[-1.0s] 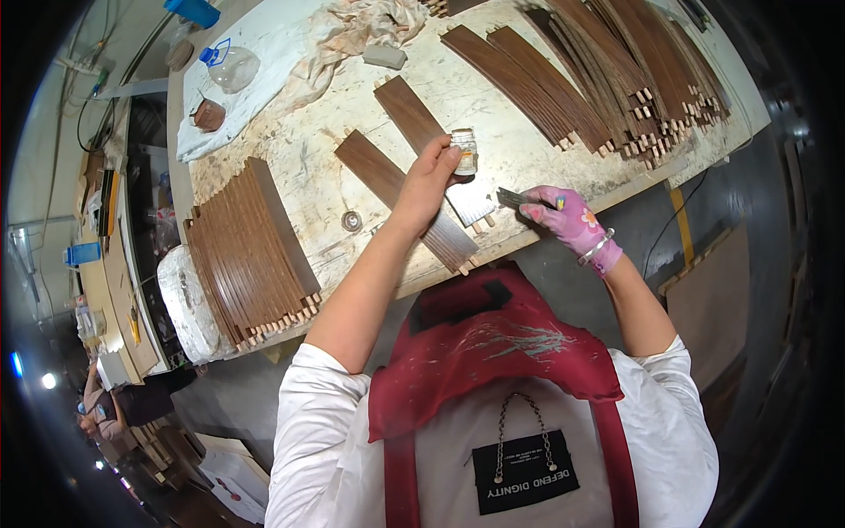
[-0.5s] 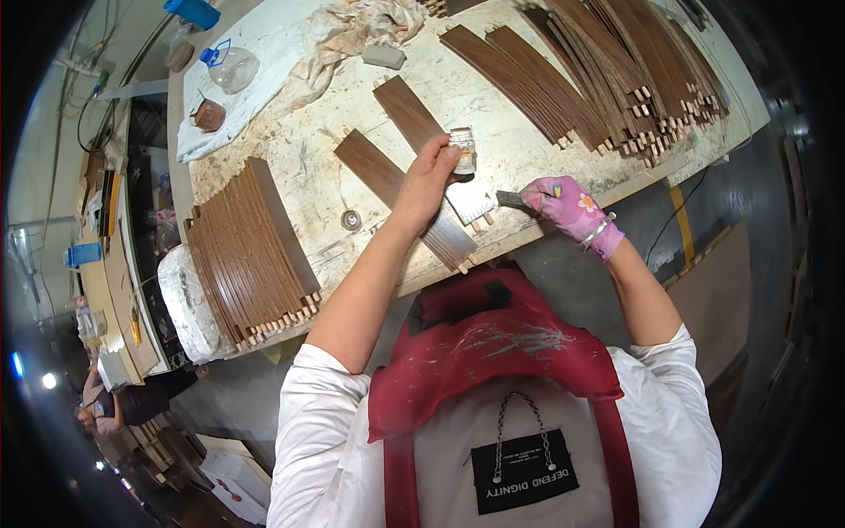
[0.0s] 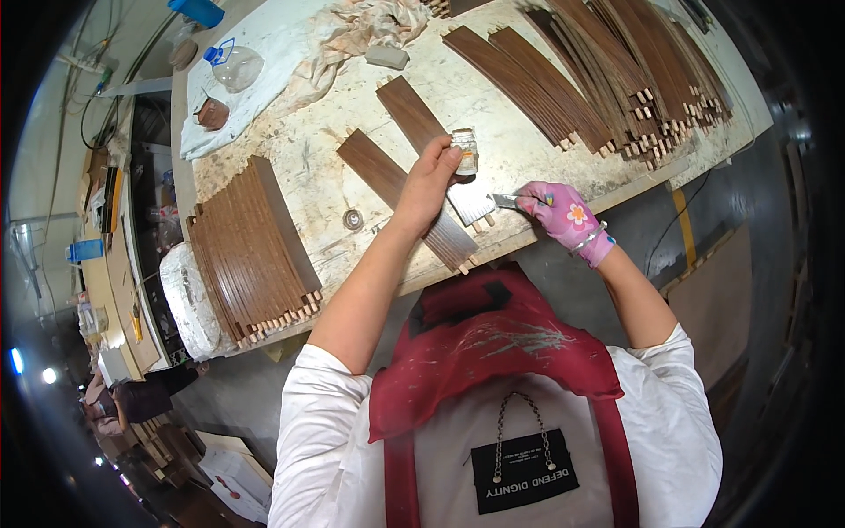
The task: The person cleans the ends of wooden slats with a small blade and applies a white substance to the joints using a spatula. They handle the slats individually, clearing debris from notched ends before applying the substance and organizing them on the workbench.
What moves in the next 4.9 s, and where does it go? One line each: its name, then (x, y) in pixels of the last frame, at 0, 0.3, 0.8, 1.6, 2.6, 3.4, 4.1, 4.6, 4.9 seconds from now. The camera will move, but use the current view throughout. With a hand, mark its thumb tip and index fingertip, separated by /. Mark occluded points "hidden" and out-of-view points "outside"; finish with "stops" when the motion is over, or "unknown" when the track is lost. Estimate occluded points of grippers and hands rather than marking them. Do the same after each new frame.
small labeled jar: (463, 152) (465, 152) (465, 152) hidden (465, 153) (467, 150) (468, 144) (471, 156) (579, 190)
small metal blade: (506, 201) (505, 203) (508, 207) (506, 201) (503, 205) (519, 230) (535, 269) (556, 257) (654, 199)
right hand: (522, 201)/(523, 203) (522, 204)/(521, 204) (522, 207)/(522, 207) (523, 203)/(523, 205) (519, 207)/(521, 205) (535, 233)/(530, 235) (546, 276)/(547, 280) (572, 273)/(566, 250) (663, 239)/(654, 212)

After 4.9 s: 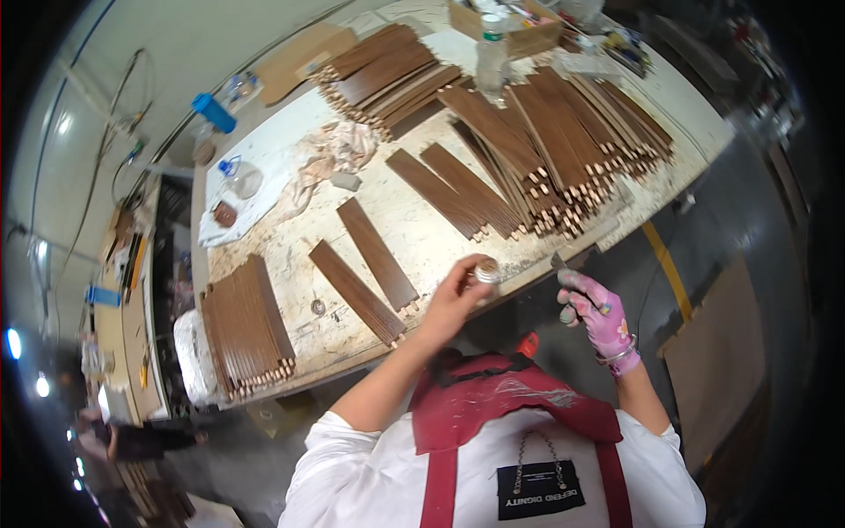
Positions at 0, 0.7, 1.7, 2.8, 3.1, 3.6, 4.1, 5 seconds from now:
small labeled jar: (486, 273) (434, 287) (394, 289) (615, 156) (610, 99) hidden hidden hidden
small metal blade: (558, 265) (420, 253) (385, 254) (596, 123) (641, 106) (627, 138) (619, 120) (390, 221)
small round jar lid: (318, 308) (318, 308) (367, 289) (611, 144) (606, 85) hidden hidden hidden
left hand: (486, 287)/(481, 259) (428, 301)/(422, 279) (381, 302)/(368, 269) (606, 160)/(601, 137) (603, 94)/(597, 86) (488, 70)/(487, 69) (548, 90)/(547, 77) (351, 331)/(354, 298)
right hand: (572, 299)/(564, 277) (438, 310)/(430, 270) (399, 307)/(391, 272) (609, 174)/(601, 137) (643, 134)/(636, 120) (642, 162)/(633, 148) (633, 131)/(617, 119) (421, 231)/(396, 216)

